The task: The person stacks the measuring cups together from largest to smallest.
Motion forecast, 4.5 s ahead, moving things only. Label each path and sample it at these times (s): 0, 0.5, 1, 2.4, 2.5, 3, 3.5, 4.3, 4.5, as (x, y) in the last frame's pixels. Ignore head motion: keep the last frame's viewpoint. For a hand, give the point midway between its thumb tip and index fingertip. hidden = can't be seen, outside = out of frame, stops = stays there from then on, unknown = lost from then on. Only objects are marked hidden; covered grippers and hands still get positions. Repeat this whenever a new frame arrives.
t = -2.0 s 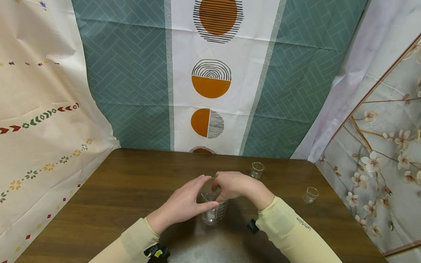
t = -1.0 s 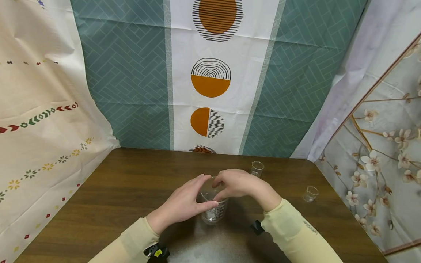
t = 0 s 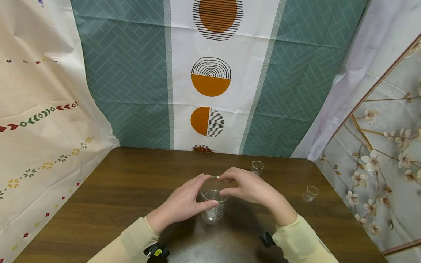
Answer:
right hand: (217, 188) (219, 187) (224, 183) (245, 167) (246, 166) (250, 165) (250, 163) (253, 162) (253, 161)

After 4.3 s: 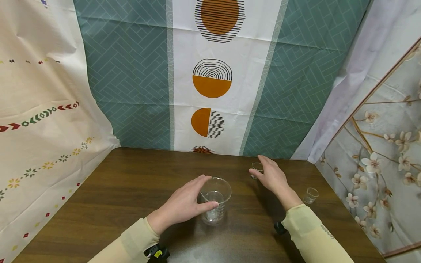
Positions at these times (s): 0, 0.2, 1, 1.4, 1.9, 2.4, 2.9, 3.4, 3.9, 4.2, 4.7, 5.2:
small clear glass measuring cup: (257, 169) (257, 169) (257, 169) (257, 170) (257, 170) (257, 171) (257, 171) (257, 171) (256, 172) (253, 171) (249, 171) (245, 171)

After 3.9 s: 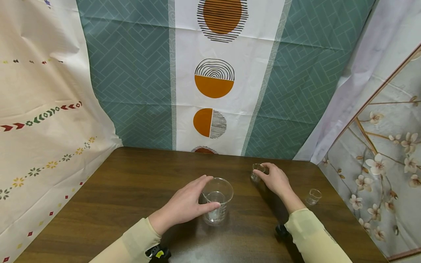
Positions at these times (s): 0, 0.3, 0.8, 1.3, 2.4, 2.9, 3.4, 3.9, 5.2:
small clear glass measuring cup: (258, 172) (255, 172) (252, 172) (248, 172) (241, 172) (240, 171) (238, 171) (235, 173) (229, 177)
right hand: (256, 168) (254, 167) (251, 166) (247, 166) (240, 168) (238, 168) (236, 168) (233, 170) (225, 177)

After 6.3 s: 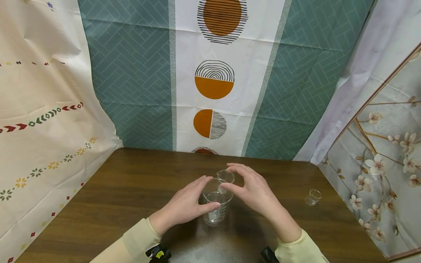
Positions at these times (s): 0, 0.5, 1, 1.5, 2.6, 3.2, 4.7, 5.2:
small clear glass measuring cup: (225, 180) (222, 183) (221, 185) (219, 188) (217, 191) (216, 193) (216, 196) (216, 198)
right hand: (222, 179) (219, 180) (217, 182) (216, 184) (214, 188) (212, 188) (214, 194) (216, 196)

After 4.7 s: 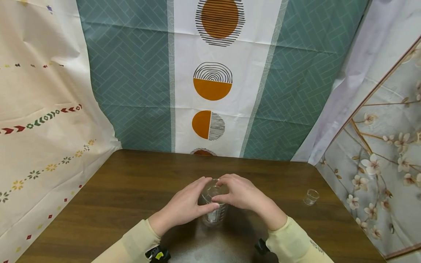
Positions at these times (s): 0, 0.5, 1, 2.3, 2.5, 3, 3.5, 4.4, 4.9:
small clear glass measuring cup: (215, 197) (214, 199) (214, 200) (214, 204) stops

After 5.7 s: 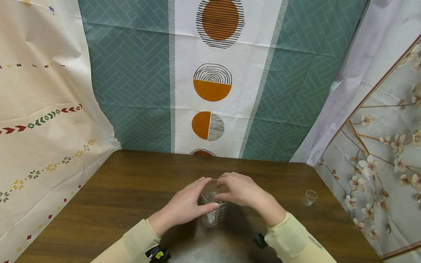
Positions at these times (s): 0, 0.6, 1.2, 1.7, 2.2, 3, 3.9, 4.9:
right hand: (214, 195) (218, 191) (218, 189) (220, 188) (222, 185) (228, 183) (238, 184) (251, 182)

